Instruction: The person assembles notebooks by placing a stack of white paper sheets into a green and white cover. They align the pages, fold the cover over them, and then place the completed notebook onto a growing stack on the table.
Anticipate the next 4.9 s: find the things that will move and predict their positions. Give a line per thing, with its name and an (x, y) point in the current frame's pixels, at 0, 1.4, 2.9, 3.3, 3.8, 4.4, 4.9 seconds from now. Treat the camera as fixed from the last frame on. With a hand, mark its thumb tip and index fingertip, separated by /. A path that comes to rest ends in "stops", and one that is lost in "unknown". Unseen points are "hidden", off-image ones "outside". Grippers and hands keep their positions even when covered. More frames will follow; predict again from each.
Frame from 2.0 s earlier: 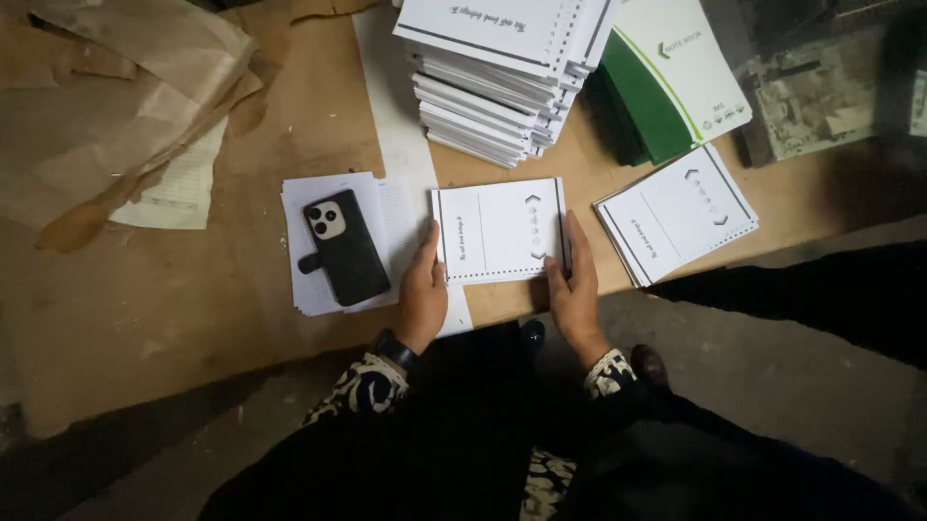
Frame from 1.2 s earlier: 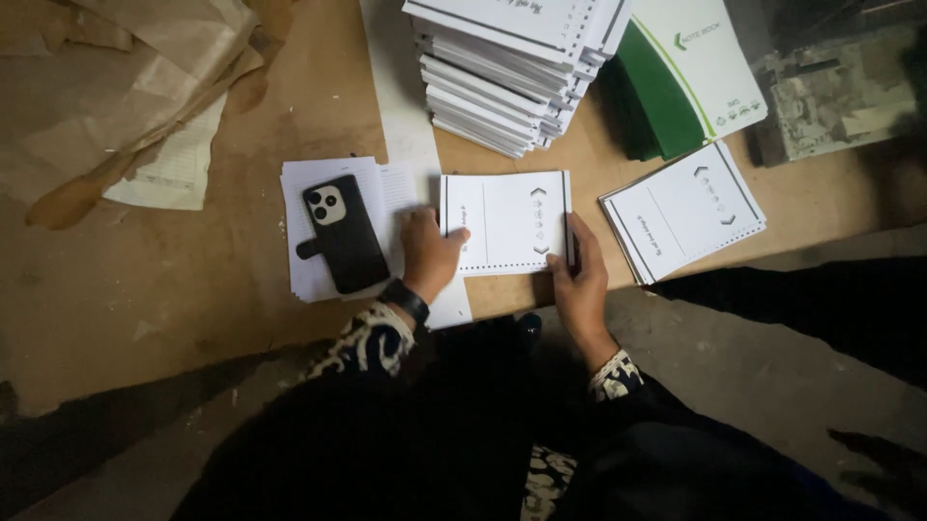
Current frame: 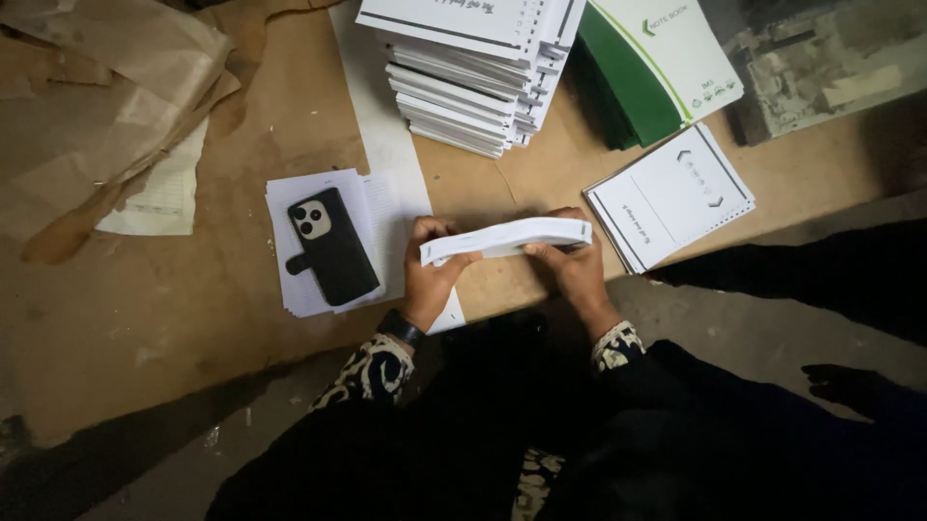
stack of white punched notebook pages: (505, 237) (490, 227) (494, 240) stops
left hand: (481, 249)/(447, 237) (473, 240)/(450, 230) (447, 280)/(457, 261) (440, 277)/(454, 262) (492, 260)/(485, 216) (482, 276)/(465, 232) (458, 302)/(445, 257)
right hand: (519, 250)/(544, 225) (542, 242)/(564, 206) (515, 305)/(498, 285) (520, 296)/(509, 272) (495, 258)/(497, 217) (494, 265)/(506, 219) (501, 264)/(522, 219)

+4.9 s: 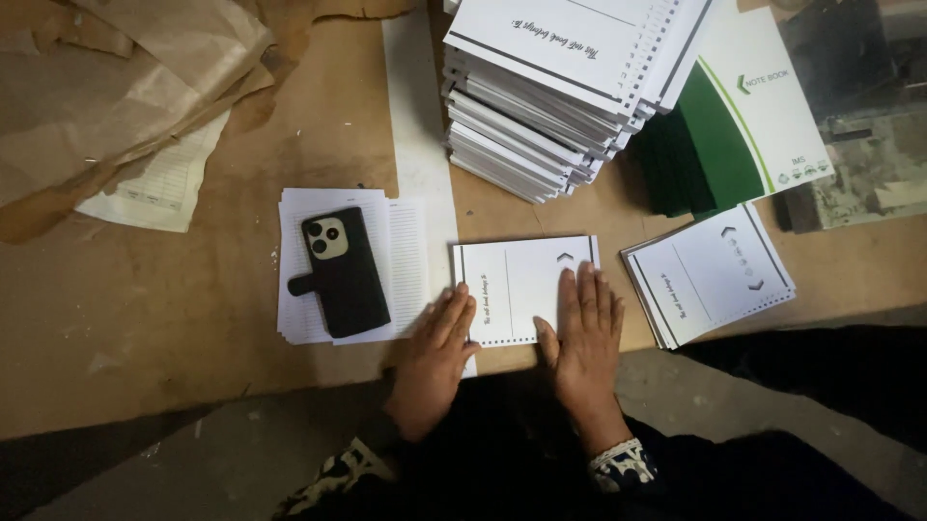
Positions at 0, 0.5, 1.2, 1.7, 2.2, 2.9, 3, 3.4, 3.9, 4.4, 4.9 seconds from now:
left hand: (479, 351)/(475, 301) (470, 332)/(472, 261) (469, 339)/(472, 262) (489, 343)/(474, 260) (479, 345)/(477, 266) stops
right hand: (539, 319)/(567, 272) (532, 318)/(567, 269) (550, 338)/(576, 285) unknown

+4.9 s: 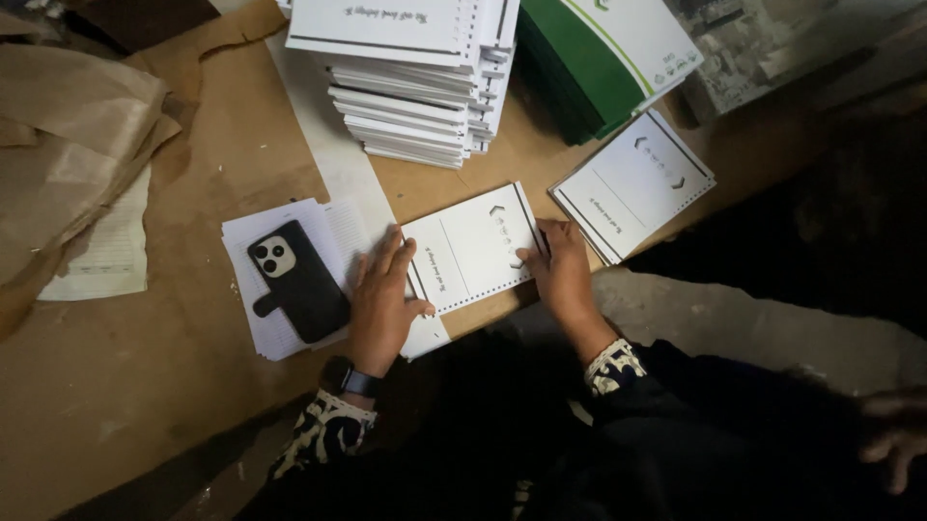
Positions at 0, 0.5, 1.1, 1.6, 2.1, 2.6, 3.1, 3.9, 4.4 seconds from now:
left hand: (433, 309)/(411, 239) (433, 307)/(413, 240) (431, 307)/(411, 241) (432, 308)/(412, 239) (425, 288)/(397, 270) (435, 263)/(415, 258) (421, 264)/(396, 235) (441, 258)/(405, 247) (422, 272)/(406, 237)
right hand: (518, 248)/(537, 224) (519, 246)/(537, 221) (519, 245)/(538, 222) (518, 246)/(537, 221) (521, 248)/(539, 221) (522, 253)/(540, 225) (519, 232)/(528, 220) (486, 253)/(512, 219) (487, 254)/(511, 223)

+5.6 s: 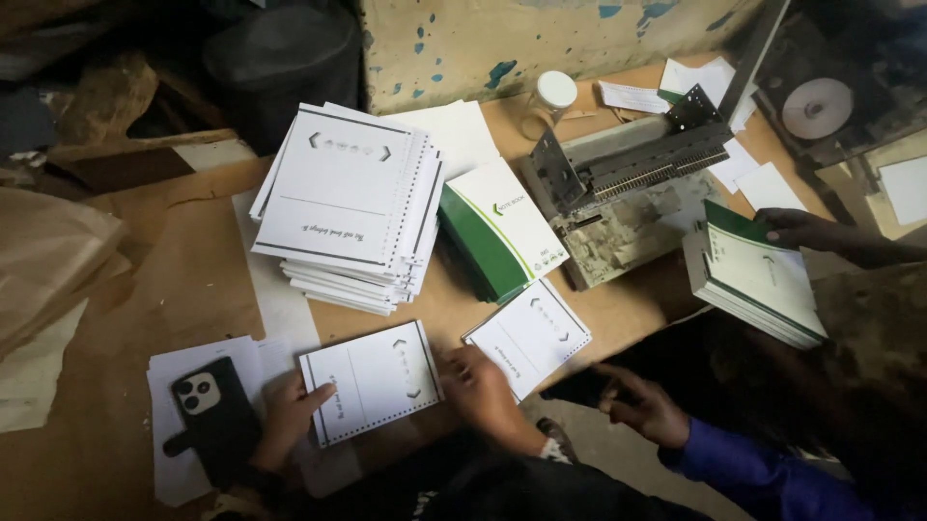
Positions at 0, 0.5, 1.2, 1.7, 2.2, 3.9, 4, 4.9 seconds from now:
green and white notebook cover: (503, 227) (503, 227) (503, 227) (507, 224) (503, 243) (450, 372) (452, 371) (450, 386)
left hand: (330, 386)/(323, 380) (324, 387)/(312, 375) (317, 393)/(303, 351) (308, 401)/(303, 362) (322, 396)/(318, 364) (402, 360)/(409, 357) (415, 358)/(418, 373) (421, 377)/(403, 374)
right hand: (447, 372)/(445, 355) (534, 264)/(566, 245) (536, 270)/(573, 254) (533, 275)/(568, 266) (541, 290)/(547, 292) (499, 423)/(495, 407) (503, 422)/(498, 399) (593, 362)/(598, 349)

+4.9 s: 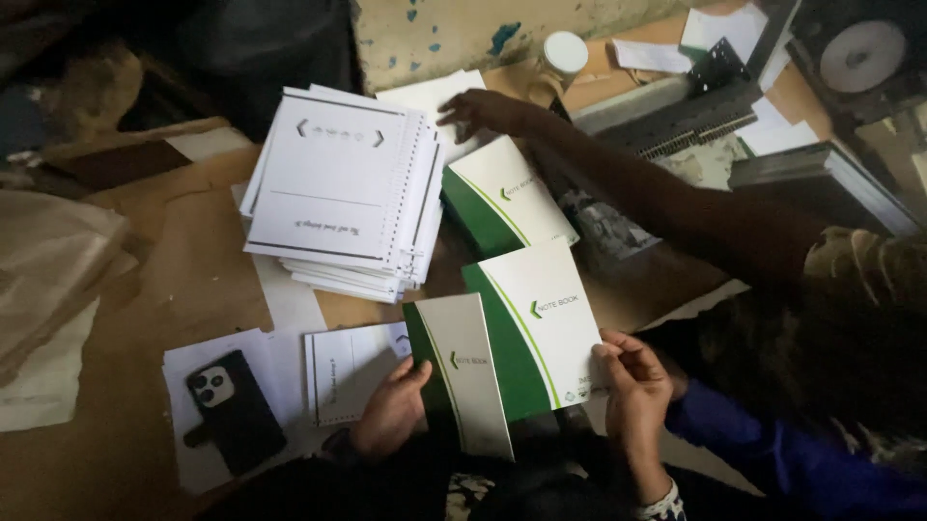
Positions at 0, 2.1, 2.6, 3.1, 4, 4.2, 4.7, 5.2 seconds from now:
green and white notebook cover: (458, 373) hidden (305, 354) (366, 420) (334, 402) (397, 391) (384, 389) (384, 395)
green and white notebook cover: (536, 327) (512, 234) stops
plain white back cover sheet: (432, 110) (550, 54) (458, 264) (489, 388) (406, 387) (399, 385) (386, 380) (384, 392)
right hand: (603, 349)/(609, 335) (617, 83)/(628, 73) (531, 301)/(547, 285) (567, 260)/(568, 249) (395, 434)/(411, 398) (438, 397)/(450, 378) (415, 390)/(432, 371) (407, 394)/(420, 387)

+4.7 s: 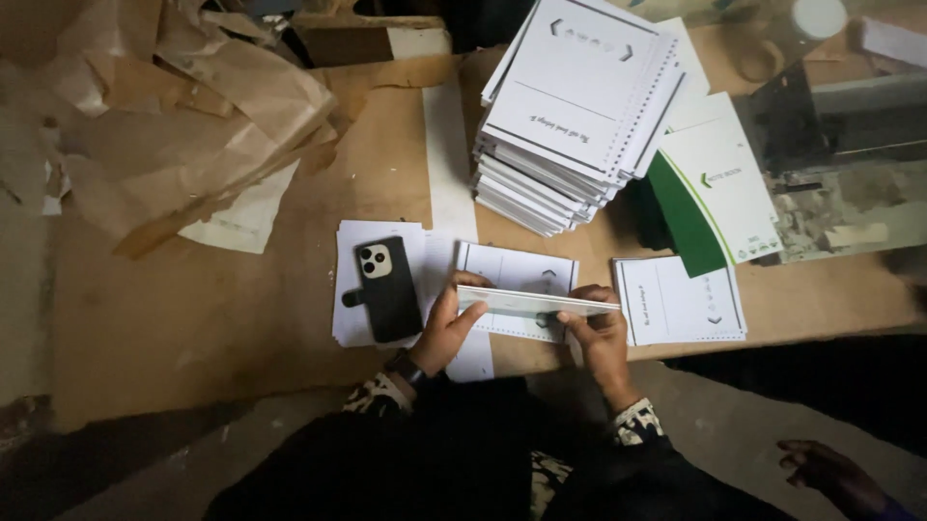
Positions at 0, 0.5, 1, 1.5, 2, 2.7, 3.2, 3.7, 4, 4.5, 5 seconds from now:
green and white notebook cover: (536, 304) (536, 309) (535, 301) (537, 315) (538, 320) (774, 314) (607, 322) (516, 343) (504, 339) (476, 334) (479, 326)
left hand: (483, 303)/(482, 287) (487, 303)/(486, 301) (492, 297)/(482, 284) (490, 308)/(482, 290) (495, 310)/(492, 293) (469, 301)/(481, 305) (478, 321)/(489, 318) (467, 337)/(467, 318) (452, 334)/(450, 323) (428, 333)/(424, 321) (432, 325)/(430, 313)
right hand: (561, 315)/(584, 302) (556, 316)/(570, 313) (574, 304)/(588, 294) (594, 305)/(597, 298) (596, 328)/(597, 310) (790, 353)/(756, 328) (665, 345)/(665, 327) (567, 345)/(566, 330) (558, 338)/(558, 332) (642, 303)/(628, 304) (743, 288)/(734, 292)

